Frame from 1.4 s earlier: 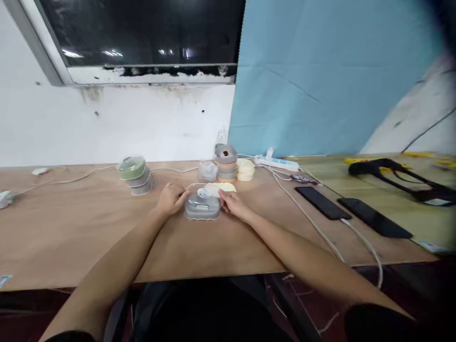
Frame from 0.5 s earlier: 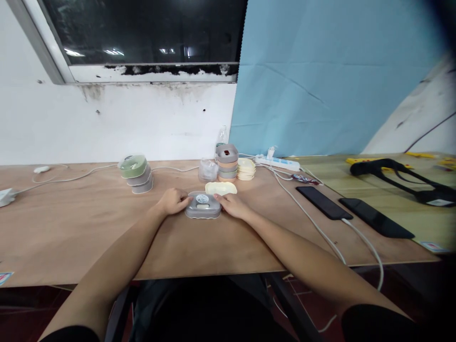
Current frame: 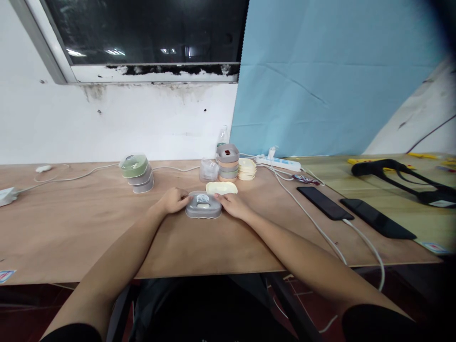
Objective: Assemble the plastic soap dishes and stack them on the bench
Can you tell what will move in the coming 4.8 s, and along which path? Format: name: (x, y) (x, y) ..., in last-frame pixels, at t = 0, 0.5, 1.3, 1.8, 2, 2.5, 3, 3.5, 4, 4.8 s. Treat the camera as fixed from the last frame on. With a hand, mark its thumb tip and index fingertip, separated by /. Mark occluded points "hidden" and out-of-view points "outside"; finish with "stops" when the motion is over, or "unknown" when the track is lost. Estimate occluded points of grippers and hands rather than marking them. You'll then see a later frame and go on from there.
gray soap dish body: (204, 208) (204, 207) (203, 207) (182, 188) (179, 186) (168, 181) (164, 180) stops
clear plastic lid: (204, 200) (204, 199) (202, 200) (180, 181) (178, 180) (166, 175) (163, 174) stops
cream soap dish tray: (222, 188) (222, 188) (222, 188) (222, 188) (219, 189) (220, 190) (214, 192) (207, 194) (205, 197) (204, 209)
left hand: (193, 197)/(183, 205) (193, 198)/(188, 198) (204, 212)/(206, 197) (179, 194)/(185, 181) (183, 191)/(183, 181) (176, 188)/(176, 179) (176, 188)/(169, 177) (197, 202)/(198, 186) (195, 194)/(195, 186) (198, 202)/(198, 197)
right hand: (215, 194)/(223, 208) (215, 194)/(223, 208) (210, 213)/(217, 215) (215, 203)/(219, 206) (225, 190)/(227, 194) (230, 187)/(231, 184) (225, 195)/(225, 189) (219, 206)/(218, 193) (222, 191)/(225, 201) (227, 162)/(229, 153)

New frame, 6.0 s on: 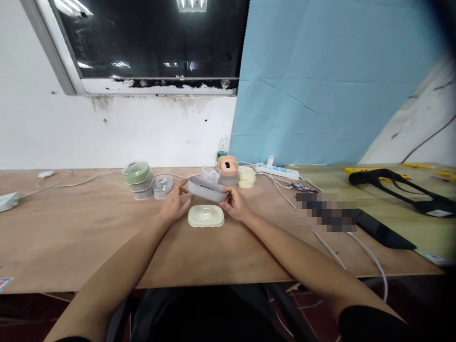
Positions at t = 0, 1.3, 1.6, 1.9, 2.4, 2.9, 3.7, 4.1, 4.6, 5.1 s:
gray soap dish body: (207, 190) (208, 208) (208, 210) stops
clear plastic lid: hidden hidden hidden hidden hidden (209, 174) (209, 173) (210, 166) (207, 187) (208, 201)
left hand: (192, 197)/(187, 180) (196, 207)/(186, 215) (196, 210)/(186, 216) (195, 209)/(187, 216) (194, 209)/(187, 218) (193, 211)/(185, 215) (195, 209)/(186, 215) (196, 209)/(186, 215) (191, 196)/(188, 178) (196, 201)/(195, 189)
right hand: (219, 204)/(221, 194) (217, 201)/(229, 215) (216, 205)/(229, 216) (215, 208)/(228, 216) (215, 206)/(227, 214) (214, 206)/(226, 214) (210, 181)/(210, 177) (215, 178)/(221, 177) (224, 189)/(222, 200) unknown

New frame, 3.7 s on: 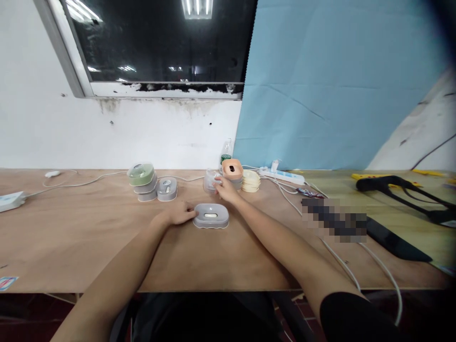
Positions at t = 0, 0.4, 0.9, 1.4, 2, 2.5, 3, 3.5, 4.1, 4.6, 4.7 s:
gray soap dish body: (211, 216) (211, 216) (211, 216) (211, 216) (212, 216) (210, 213) (185, 183) (174, 183) (172, 183) stops
clear plastic lid: (213, 176) (214, 168) (211, 189) (211, 204) (212, 209) (211, 206) (186, 177) (174, 178) (172, 177) stops
left hand: (198, 212)/(189, 218) (199, 212)/(189, 217) (194, 199)/(192, 181) (200, 204)/(199, 191) (204, 220)/(202, 202) (201, 225)/(203, 197) (184, 195)/(177, 175) (177, 189)/(162, 177) (176, 188)/(164, 180) stops
right hand: (214, 183)/(214, 180) (219, 181)/(225, 180) (228, 192)/(225, 203) unknown

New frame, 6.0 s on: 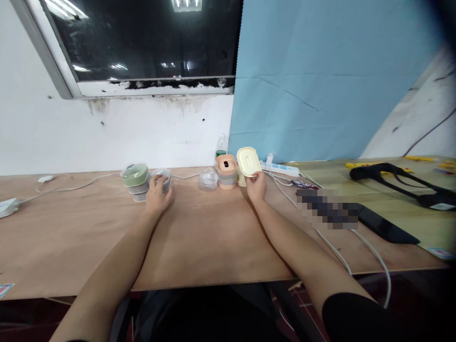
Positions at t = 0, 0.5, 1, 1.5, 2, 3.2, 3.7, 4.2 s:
cream soap dish tray: (249, 161) (218, 176) (204, 208) (203, 212) (203, 212) (203, 212) (202, 216) (202, 216)
peach soap dish body: (226, 163) (226, 163) (226, 163) (226, 163) (226, 164) (226, 172) (219, 185) (210, 202)
left hand: (173, 187)/(168, 178) (186, 196)/(182, 181) (194, 204)/(193, 201) (194, 206)/(193, 208) (194, 206)/(194, 206) (193, 206)/(194, 205) (189, 199)/(184, 179) (204, 206)/(207, 194)
right hand: (247, 177)/(253, 175) (230, 186)/(233, 182) (213, 199)/(221, 205) (230, 182)/(232, 171) (230, 181)/(232, 171) (230, 185)/(234, 179) unknown

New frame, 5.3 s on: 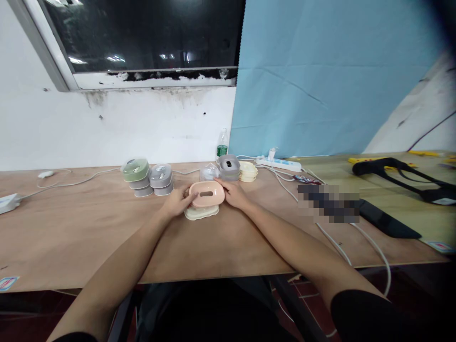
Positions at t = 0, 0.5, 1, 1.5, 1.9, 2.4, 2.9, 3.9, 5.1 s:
peach soap dish body: (206, 194) (204, 205) (201, 203) (209, 203) (209, 205) (205, 202) (203, 200) (200, 204) (201, 205)
clear plastic lid: (209, 171) (209, 171) (209, 171) (209, 171) (210, 172) (210, 174) (210, 176) (202, 191) (200, 197)
left hand: (197, 192)/(196, 186) (193, 199)/(189, 206) (190, 199)/(188, 205) (210, 214)/(212, 197) (210, 215)/(211, 195) (207, 211)/(207, 196) (204, 208)/(204, 196) (192, 189)/(191, 179) (188, 192)/(188, 199)
right hand: (223, 188)/(213, 178) (217, 195)/(207, 193) (217, 193)/(208, 187) (219, 186)/(215, 172) (219, 187)/(214, 173) (221, 182)/(217, 182) (219, 184)/(219, 183) (217, 191)/(222, 194) (211, 195)/(221, 201)

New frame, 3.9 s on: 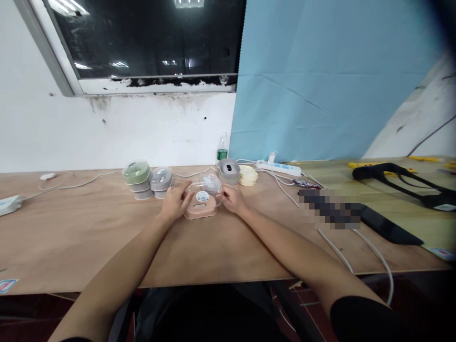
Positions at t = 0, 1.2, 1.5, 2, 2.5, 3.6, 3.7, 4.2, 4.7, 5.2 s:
peach soap dish body: (200, 208) (201, 209) (201, 208) (201, 208) (201, 207) (187, 191) (185, 191) (183, 191) (183, 189) (183, 187)
clear plastic lid: (202, 195) (201, 201) (201, 200) (201, 200) (201, 200) (187, 185) (184, 184) stops
left hand: (192, 193)/(191, 183) (188, 195)/(188, 202) (189, 194)/(189, 201) (190, 193)/(187, 203) (193, 195)/(196, 190) (186, 198)/(187, 187) (184, 196)/(186, 187) (191, 200)/(187, 185) (193, 203)/(190, 184) (196, 207)/(196, 190)
right hand: (217, 195)/(221, 198) (211, 199)/(221, 205) (211, 197)/(221, 205) (212, 196)/(220, 205) (213, 194)/(218, 203) (212, 197)/(218, 201) (214, 194)/(218, 199) (244, 176)/(243, 177) (245, 180)/(245, 172) (249, 180)/(246, 176)

